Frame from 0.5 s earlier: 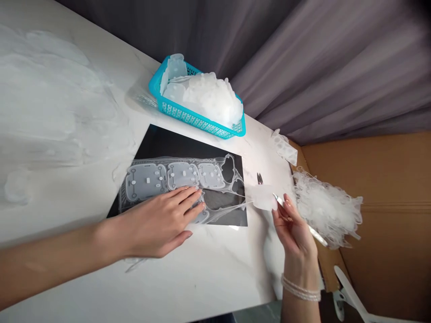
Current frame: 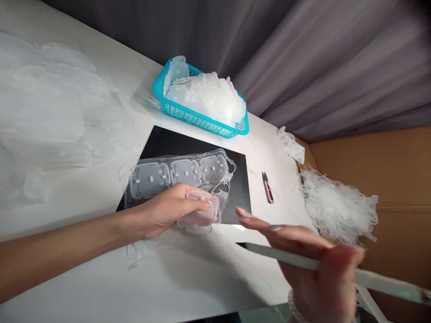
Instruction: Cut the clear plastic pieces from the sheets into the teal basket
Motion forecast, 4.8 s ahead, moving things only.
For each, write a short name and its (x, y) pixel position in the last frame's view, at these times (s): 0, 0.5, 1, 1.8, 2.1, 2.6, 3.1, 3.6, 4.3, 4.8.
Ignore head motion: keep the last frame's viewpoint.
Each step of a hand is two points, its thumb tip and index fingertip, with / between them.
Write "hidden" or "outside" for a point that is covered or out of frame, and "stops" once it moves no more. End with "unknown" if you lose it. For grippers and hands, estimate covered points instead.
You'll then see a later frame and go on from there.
white-handled craft knife: (330, 271) (242, 193) (222, 210) (250, 191) (259, 198) (267, 198) (283, 200) (249, 176) (225, 186) (211, 201)
clear molded plastic sheet: (181, 193) (181, 191) (180, 187) (183, 189) (183, 186) (183, 188) (183, 191) (178, 201) (172, 201) (172, 203)
clear plastic piece: (202, 209) (201, 212) (198, 221) (202, 211) (202, 208) (224, 205) (251, 196) hidden hidden (239, 193)
left hand: (218, 205)/(222, 207) (220, 205)/(220, 212) (222, 210)/(217, 226) (222, 209)/(217, 224) (216, 211)/(209, 220) (224, 205)/(229, 191) (212, 194)/(220, 181) (187, 187)/(191, 171) (181, 192)/(193, 176) (179, 190)/(190, 180)
right hand: (356, 242)/(277, 229) (222, 199)/(218, 206) (226, 200)/(214, 206) (228, 197)/(226, 205) (230, 200)/(226, 209) (246, 197)/(242, 197) (260, 194)/(257, 195) (251, 158)/(222, 167) (200, 168)/(196, 170) (199, 178)/(191, 179)

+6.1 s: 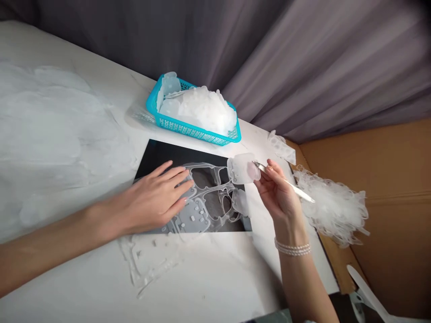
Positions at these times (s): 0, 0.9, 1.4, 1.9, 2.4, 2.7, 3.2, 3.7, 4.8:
white-handled craft knife: (284, 182) (214, 164) (237, 159) (250, 160) (252, 158) (252, 160) (255, 158) (249, 162) (250, 98)
clear plastic piece: (243, 168) (192, 186) (180, 166) (195, 166) (199, 166) (199, 166) (201, 162) (199, 167) (215, 108)
left hand: (188, 196)/(195, 186) (209, 183)/(206, 185) (191, 151)/(196, 150) (189, 154)/(201, 152) (192, 159)/(200, 153) (194, 161)/(200, 153) (190, 158)/(200, 153) (190, 163)/(197, 139) (176, 147)/(182, 136)
right hand: (265, 169)/(265, 163) (209, 173)/(207, 182) (225, 160)/(225, 172) (220, 167)/(219, 173) (222, 166)/(222, 173) (222, 167)/(222, 174) (224, 165)/(221, 165) (222, 173)/(216, 171) (237, 103)/(233, 107)

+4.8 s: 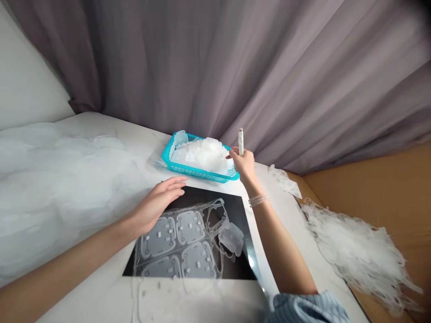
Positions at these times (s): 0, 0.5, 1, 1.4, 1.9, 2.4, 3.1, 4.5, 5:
white-handled craft knife: (241, 145) (230, 218) (273, 206) (227, 229) (220, 235) (218, 250) (194, 270) (216, 197) (225, 194)
clear molded plastic sheet: (181, 249) (181, 249) (200, 240) (197, 240) (193, 240) (193, 239) (199, 230) (209, 243) (207, 240)
clear plastic piece: (190, 227) (190, 227) (190, 227) (190, 227) (190, 227) (190, 227) (199, 209) (206, 222) (195, 206)
left hand: (183, 188)/(188, 178) (183, 207)/(182, 209) (192, 229)/(198, 222) (189, 250)/(194, 230) (186, 251)/(193, 232) (187, 251)/(191, 231) (183, 251)/(187, 230) (212, 225)/(207, 231) (202, 199)/(201, 200)
right hand: (231, 149)/(229, 151) (226, 222)/(227, 227) (259, 195)/(240, 207) (198, 222)/(197, 224) (195, 223)/(194, 230) (194, 227)/(189, 230) (189, 230)/(183, 223) (211, 209)/(219, 220) (227, 203)/(229, 211)

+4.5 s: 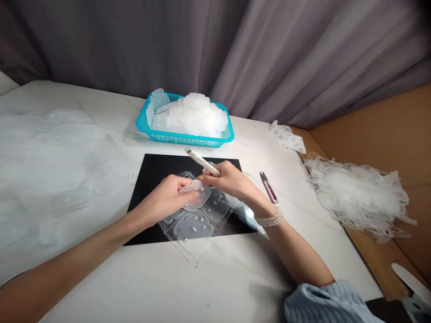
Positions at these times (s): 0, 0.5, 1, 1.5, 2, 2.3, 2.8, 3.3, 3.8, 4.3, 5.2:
white-handled craft knife: (204, 164) (217, 160) (218, 155) (225, 153) (222, 156) (229, 151) (223, 154) (216, 98) (274, 154) (246, 207) (225, 241)
clear molded plastic sheet: (199, 211) (198, 208) (194, 210) (194, 210) (194, 210) (194, 210) (194, 210) (194, 210) (195, 208) (179, 198) (178, 194)
clear plastic piece: (193, 191) (178, 177) (187, 182) (194, 176) (193, 171) (193, 169) (196, 173) (205, 112) hidden hidden hidden
left hand: (202, 193)/(198, 199) (187, 168)/(188, 170) (183, 167)/(195, 167) (176, 159)/(192, 165) (182, 172)/(188, 158) (181, 171)/(189, 160) (181, 170)/(189, 159) (180, 176)/(185, 157) (176, 180)/(178, 184) (184, 213)/(192, 202) (184, 229)/(191, 212)
right hand: (200, 177)/(210, 187) (220, 169)/(223, 176) (198, 176)/(203, 180) (203, 171)/(209, 176) (212, 170)/(205, 165) (213, 164)/(208, 163) (202, 171)/(204, 175) (226, 104)/(223, 106) (258, 138)/(230, 154) (209, 200)/(214, 200) (199, 214)/(200, 224)

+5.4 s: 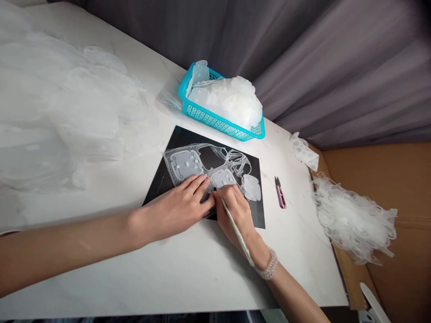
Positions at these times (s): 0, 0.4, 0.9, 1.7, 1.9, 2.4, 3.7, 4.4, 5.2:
white-handled craft knife: (236, 229) (232, 237) (334, 201) (302, 213) (283, 200) (275, 201) (289, 222) (294, 195) (277, 120)
clear molded plastic sheet: (203, 173) (203, 172) (202, 178) (215, 176) (213, 175) (213, 185) stops
clear plastic piece: (223, 180) (224, 178) (274, 179) (224, 194) (223, 194) (211, 171) (221, 166) (221, 163) (248, 95)
left hand: (202, 207)/(211, 195) (204, 209)/(209, 192) (201, 210)/(214, 193) (245, 195)/(239, 198) (244, 196)/(235, 204) (231, 167)/(232, 165) (220, 154)/(222, 154) (216, 163)/(223, 149) (220, 156)/(225, 144)
right hand: (221, 197)/(216, 205) (219, 199)/(209, 191) (301, 182)/(287, 176) (269, 179)/(266, 196) (242, 182)/(264, 187) (257, 178)/(273, 185) (247, 183)/(268, 194) (255, 167)/(266, 178) (274, 98)/(282, 108)

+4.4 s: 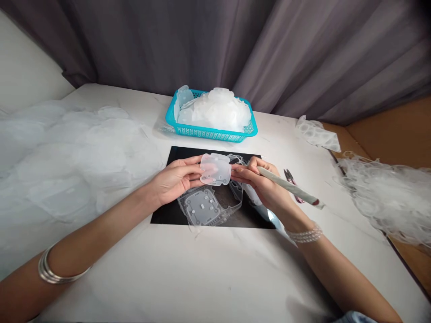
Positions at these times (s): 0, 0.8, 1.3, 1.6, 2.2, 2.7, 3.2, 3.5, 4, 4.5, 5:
white-handled craft knife: (286, 186) (259, 114) (268, 184) (241, 181) (210, 176) (238, 155) (214, 189) (208, 195) (204, 201) (207, 200) (205, 211)
clear molded plastic sheet: (210, 193) (210, 193) (209, 188) (199, 190) (198, 184) (205, 184) (205, 175) (205, 172) stops
clear plastic piece: (215, 170) (224, 102) hidden hidden hidden hidden hidden hidden hidden hidden hidden
left hand: (206, 171)/(212, 156) (203, 165)/(210, 152) (185, 181)/(192, 167) (179, 203)/(187, 185) (175, 211)/(176, 185) (187, 216)/(194, 189) (185, 214)/(186, 188) (185, 215)/(185, 189) (182, 213)/(185, 189) (182, 207)/(185, 192) (185, 207)/(184, 188)
right hand: (240, 167)/(257, 174) (249, 96)/(261, 102) (243, 159)/(227, 164) (208, 171)/(208, 165) (179, 179)/(180, 184) (218, 153)/(220, 157) (186, 186)/(185, 190) (183, 184)/(182, 188) (188, 187)/(184, 193) (187, 186)/(182, 187) (187, 188)/(182, 188)

